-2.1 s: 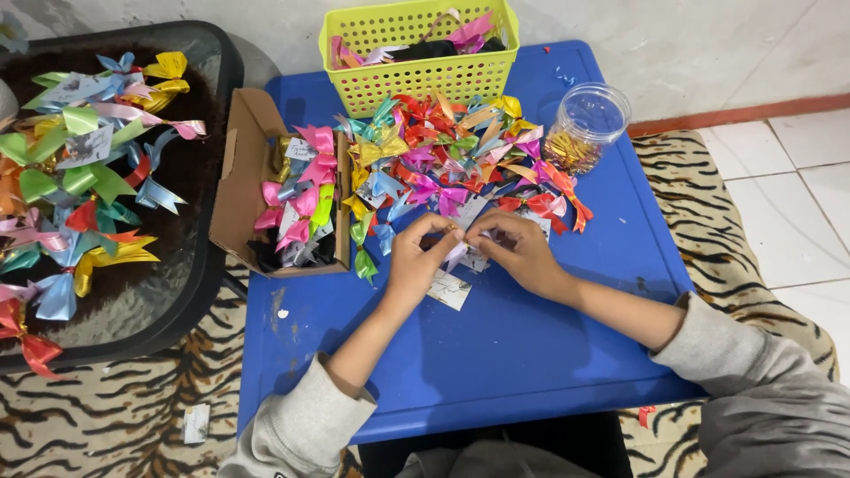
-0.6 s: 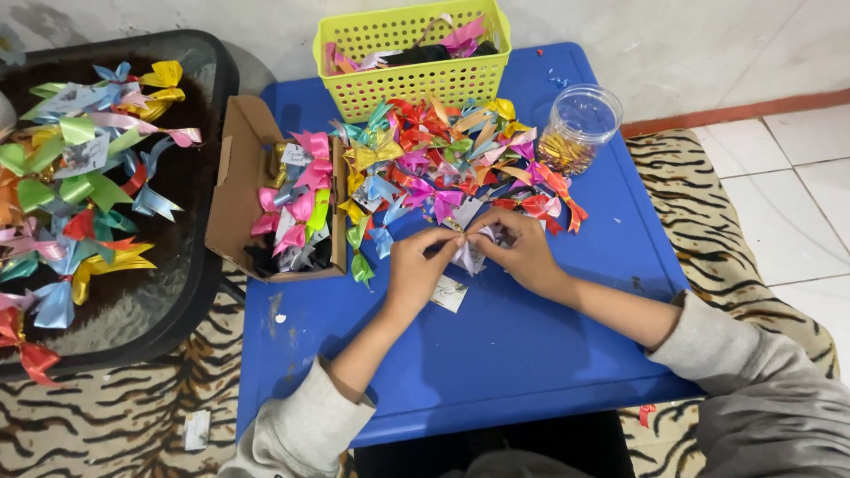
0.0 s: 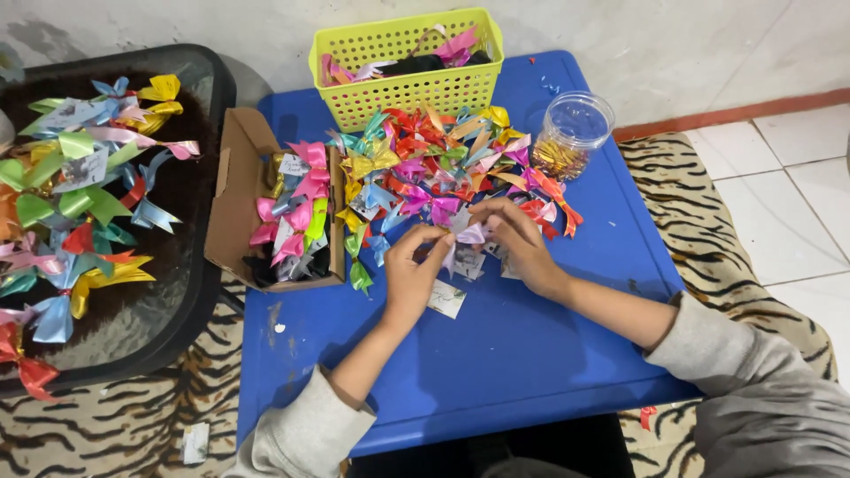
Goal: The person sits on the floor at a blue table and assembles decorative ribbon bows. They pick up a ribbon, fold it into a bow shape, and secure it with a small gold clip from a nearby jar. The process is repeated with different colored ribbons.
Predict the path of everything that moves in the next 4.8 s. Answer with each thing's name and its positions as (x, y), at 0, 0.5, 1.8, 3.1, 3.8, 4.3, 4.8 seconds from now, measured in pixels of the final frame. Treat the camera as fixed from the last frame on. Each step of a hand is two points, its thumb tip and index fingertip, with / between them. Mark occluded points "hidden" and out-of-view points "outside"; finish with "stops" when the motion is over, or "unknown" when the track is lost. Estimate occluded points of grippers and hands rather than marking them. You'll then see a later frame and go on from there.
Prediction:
right hand: (488, 217)/(469, 208) (460, 253)/(459, 225) (464, 252)/(463, 226) (466, 246)/(461, 236) (464, 247)/(461, 226) (462, 245)/(453, 233) (463, 247)/(458, 236)

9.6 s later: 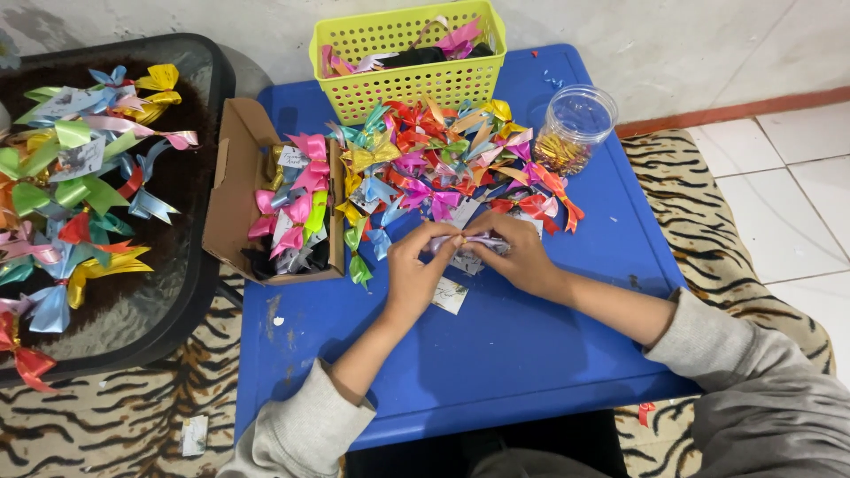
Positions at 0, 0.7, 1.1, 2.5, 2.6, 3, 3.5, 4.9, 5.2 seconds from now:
lavender ribbon bow: (465, 242) (460, 227) (461, 226) (461, 230) (454, 227) (436, 211) (432, 206) hidden hidden
left hand: (464, 240)/(465, 234) (455, 235)/(453, 216) (459, 236)/(452, 225) (455, 237)/(453, 237) (452, 234)/(449, 230) (428, 220)/(428, 216) (414, 221)/(417, 203) (443, 237)/(446, 233) (436, 232)/(443, 226)
right hand: (464, 242)/(462, 233) (472, 230)/(469, 207) (467, 234)/(464, 227) (467, 235)/(461, 211) (469, 235)/(460, 215) (471, 234)/(467, 202) (470, 237)/(463, 205) (461, 227)/(451, 218) (458, 60)/(453, 72)

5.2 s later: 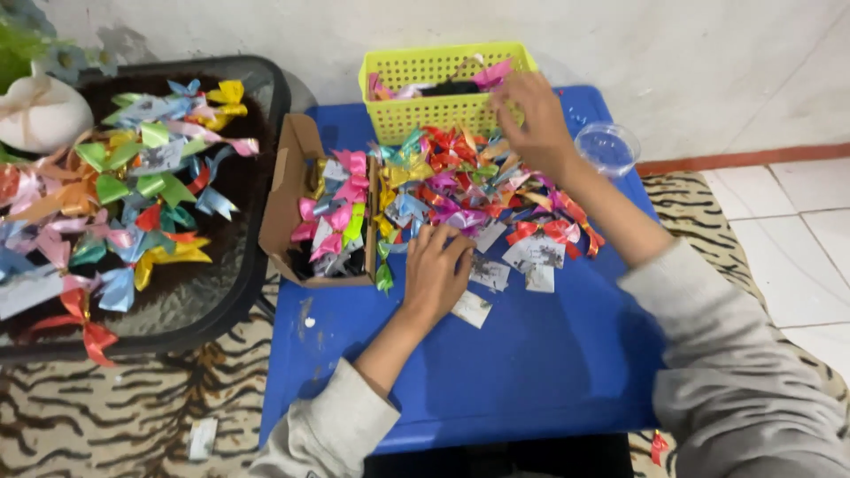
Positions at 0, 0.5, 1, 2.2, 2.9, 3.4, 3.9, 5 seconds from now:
pink satin ribbon: (493, 74) (493, 74) (479, 77) (481, 95) (480, 185) (458, 246) (474, 281) (496, 240)
left hand: (466, 251)/(473, 245) (467, 248)/(473, 246) (467, 249)/(472, 245) (474, 248)/(465, 215) (483, 262)/(487, 254) (461, 230)/(461, 226) (478, 247)/(465, 257) (502, 266)/(490, 251)
right hand: (498, 99)/(492, 108) (489, 62)/(503, 66) (479, 58)/(503, 85) (508, 205)/(502, 191) (502, 280)/(490, 282) (491, 318)/(483, 327) (485, 303)/(484, 300) (513, 223)/(504, 223)

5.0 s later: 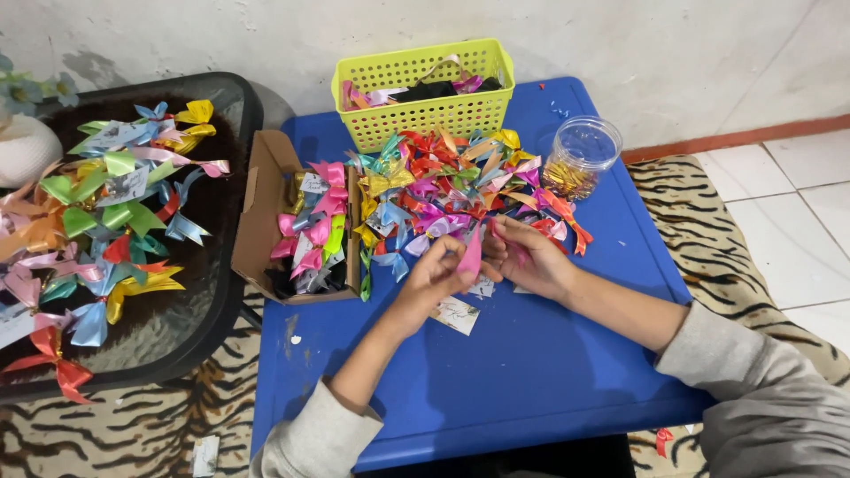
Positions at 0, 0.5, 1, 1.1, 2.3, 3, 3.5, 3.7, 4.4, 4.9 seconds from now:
pink satin ribbon: (474, 247) (459, 227) (461, 227) (459, 227) (462, 239) (454, 241) stops
left hand: (480, 275)/(469, 259) (437, 248)/(434, 241) (429, 242)/(441, 231) (417, 235)/(444, 228) (446, 244)/(438, 248) (449, 248)/(443, 240) (444, 247)/(439, 249) (446, 251)/(439, 255) (459, 247)/(457, 241) (460, 252)/(460, 246)
right hand: (495, 226)/(486, 226) (496, 226)/(490, 226) (495, 233)/(488, 226) (495, 232)/(487, 226) (477, 263)/(473, 257) (458, 257)/(454, 254) (456, 250)/(457, 250) (458, 255)/(464, 254) (461, 248)/(461, 232) (461, 250)/(462, 235)

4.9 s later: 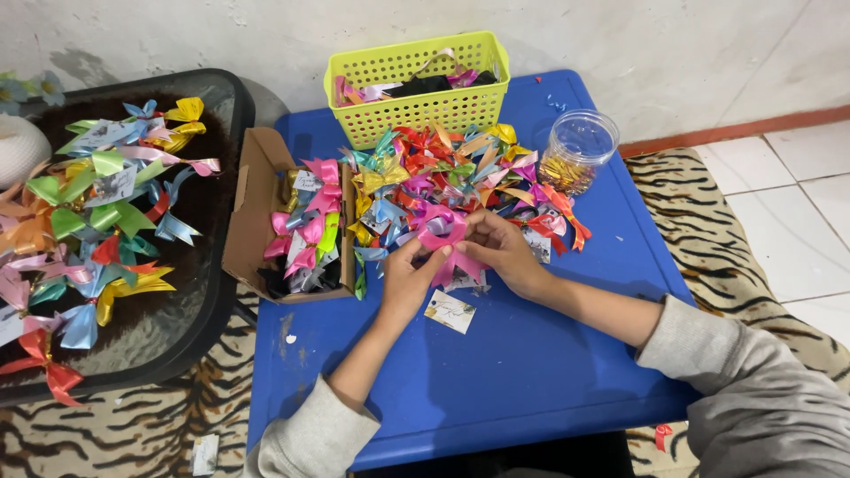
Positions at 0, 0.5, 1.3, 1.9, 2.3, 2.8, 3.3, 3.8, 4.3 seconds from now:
pink satin ribbon: (446, 240) (446, 242) (447, 241) (447, 242) (447, 242) (449, 242) (456, 247) (467, 255) (465, 258)
left hand: (456, 249)/(456, 243) (453, 249)/(450, 240) (460, 250)/(457, 243) (458, 252)/(458, 246) (458, 251)/(458, 246) (457, 250)/(455, 246) (464, 259)/(460, 251) (469, 263)/(464, 262) (470, 265)/(465, 261)
right hand: (457, 247)/(458, 233) (455, 249)/(457, 234) (457, 246)/(459, 229) (453, 250)/(456, 229) (458, 247)/(459, 229) (459, 242)/(459, 229) (480, 207)/(462, 218) (476, 204)/(462, 238) (462, 233)/(462, 240)

